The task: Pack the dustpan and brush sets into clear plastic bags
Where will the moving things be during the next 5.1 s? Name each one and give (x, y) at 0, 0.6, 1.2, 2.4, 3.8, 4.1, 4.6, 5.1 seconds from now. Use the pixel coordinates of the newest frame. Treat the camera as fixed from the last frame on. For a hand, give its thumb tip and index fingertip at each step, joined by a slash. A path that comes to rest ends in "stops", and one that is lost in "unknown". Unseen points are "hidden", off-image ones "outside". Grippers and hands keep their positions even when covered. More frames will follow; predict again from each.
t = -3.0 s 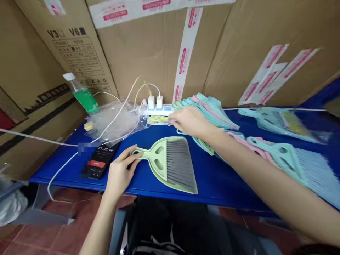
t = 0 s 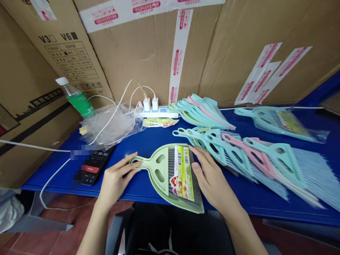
green dustpan and brush set: (168, 171) (171, 171) (171, 173) (187, 168) (180, 164) (174, 164) (167, 165) (167, 166)
yellow-green paper label: (183, 173) (186, 171) (186, 169) (207, 160) (193, 159) (187, 159) (176, 159) (179, 158)
clear plastic bag: hidden hidden (109, 126) (134, 169) (151, 174) (144, 174) (147, 173) (150, 173)
left hand: (138, 168)/(142, 163) (142, 174)/(145, 166) (126, 139)/(133, 131) (122, 188)/(130, 196) (124, 165)/(130, 163) (122, 166)/(127, 161) (128, 166)/(133, 160) (131, 161)/(130, 164)
right hand: (191, 160)/(185, 146) (194, 164)/(186, 146) (179, 203)/(176, 202) (223, 208)/(202, 209) (190, 194)/(182, 195) (181, 192)/(176, 196) (178, 189)/(168, 194) (179, 194)/(177, 180)

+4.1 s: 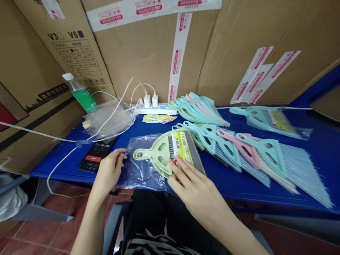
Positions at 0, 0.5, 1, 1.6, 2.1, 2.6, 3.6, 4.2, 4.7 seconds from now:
green dustpan and brush set: (170, 154) (164, 155) (164, 155) (164, 156) (163, 156) (160, 156) (152, 159) stops
yellow-green paper label: (181, 149) (172, 150) (175, 149) (174, 152) (175, 154) (176, 152) (169, 153) (167, 160) (164, 162)
clear plastic bag: (142, 164) (146, 162) (148, 162) (150, 161) (150, 161) (149, 162) (146, 165) stops
left hand: (123, 155)/(127, 152) (128, 155)/(133, 151) (131, 150)/(130, 154) (132, 149)/(132, 152) (131, 152)/(132, 150) (129, 152)/(128, 151) (117, 154)/(121, 153) stops
right hand: (175, 176)/(170, 181) (172, 175)/(164, 180) (174, 180)/(172, 168) (175, 181)/(167, 167) (177, 179)/(169, 162) (178, 180)/(169, 160) (178, 182)/(163, 162) (180, 185)/(162, 165) (174, 188)/(162, 165)

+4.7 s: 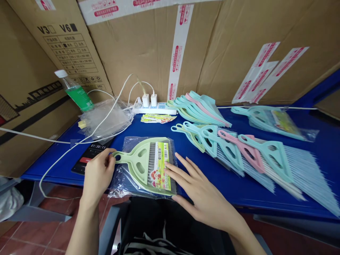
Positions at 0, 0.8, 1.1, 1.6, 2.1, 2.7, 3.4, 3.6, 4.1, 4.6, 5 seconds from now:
green dustpan and brush set: (148, 164) (138, 163) (138, 163) (143, 158) (143, 158) (143, 158) (145, 156) (146, 155) (150, 153) (158, 143) (156, 144)
yellow-green paper label: (162, 166) (149, 166) (150, 165) (155, 162) (155, 162) (155, 163) (157, 162) (158, 160) (161, 161) (160, 153) (156, 151)
clear plastic bag: (143, 169) (145, 169) (146, 168) (152, 166) (152, 165) (152, 166) (153, 164) (154, 165) (158, 166) (161, 156) (158, 156)
left hand: (113, 156)/(117, 155) (100, 154)/(103, 150) (109, 164)/(121, 153) (121, 153)/(128, 151) (120, 152)/(127, 149) (118, 154)/(126, 151) (127, 156)/(135, 150) (163, 205)/(169, 188) (152, 193)/(158, 197) (139, 175)/(144, 180) (131, 168)/(133, 176)
right hand: (173, 193)/(160, 169) (170, 193)/(167, 159) (171, 192)/(168, 160) (180, 186)/(175, 162) (180, 185)/(175, 163) (179, 183)/(175, 164) (180, 182)/(175, 165) (181, 181)/(176, 164) (185, 182)/(175, 172) (182, 192)/(169, 183) (190, 170)/(178, 163)

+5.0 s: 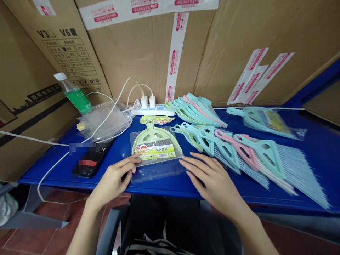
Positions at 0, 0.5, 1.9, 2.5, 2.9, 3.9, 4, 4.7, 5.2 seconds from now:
green dustpan and brush set: (156, 145) (155, 143) (156, 145) (156, 145) (157, 147) (158, 148) (158, 149) stops
yellow-green paper label: (156, 152) (155, 151) (155, 154) (155, 153) (156, 156) (157, 161) stops
left hand: (132, 168)/(134, 177) (128, 167)/(130, 178) (134, 171)/(138, 176) (132, 163)/(136, 168) (133, 164)/(136, 169) (138, 159)/(137, 167) (138, 160)/(137, 168) (137, 161)/(138, 168) (133, 159)/(134, 164)
right hand: (189, 169)/(178, 163) (188, 166)/(176, 160) (189, 168)/(171, 166) (180, 165)/(175, 168) (180, 164)/(174, 170) (179, 160)/(179, 167) (179, 159)/(181, 167) (179, 161)/(180, 158) (180, 161)/(178, 159)

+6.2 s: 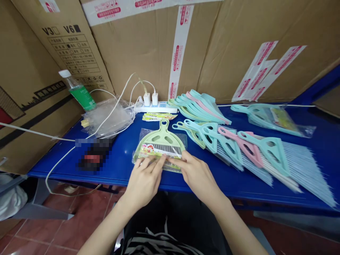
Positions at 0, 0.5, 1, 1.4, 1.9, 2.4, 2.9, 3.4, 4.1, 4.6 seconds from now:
left hand: (158, 168)/(167, 155) (141, 162)/(148, 154) (133, 159)/(139, 152) (134, 159)/(138, 155) (136, 164)/(140, 162) (135, 164)/(141, 160) (133, 164)/(139, 161) (154, 171)/(165, 160) (153, 165)/(162, 160) (150, 164)/(160, 162)
right hand: (183, 162)/(163, 159) (185, 163)/(166, 159) (185, 161)/(174, 160) (185, 161)/(179, 161) (186, 162)/(181, 164) (188, 163)/(182, 161) (190, 162)/(182, 161) (166, 173)/(162, 163) (182, 167)/(176, 161) (187, 164)/(182, 163)

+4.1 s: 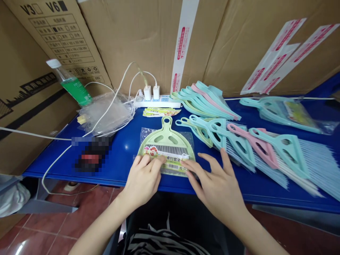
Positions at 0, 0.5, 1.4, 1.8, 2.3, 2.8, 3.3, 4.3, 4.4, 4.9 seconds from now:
left hand: (156, 166)/(166, 161) (153, 165)/(163, 162) (144, 163)/(153, 161) (144, 166)/(154, 164) (154, 173)/(164, 170) (153, 173)/(165, 170) (152, 173)/(165, 169) (155, 172)/(166, 169) (156, 172)/(166, 169) (152, 170)/(165, 170)
right hand: (188, 168)/(180, 161) (194, 165)/(187, 163) (200, 167)/(192, 161) (177, 175)/(170, 169) (180, 172)/(172, 163) (199, 165)/(189, 166) (194, 158)/(193, 166) (186, 154)/(189, 161) (187, 154)/(190, 160) (190, 157)/(189, 158)

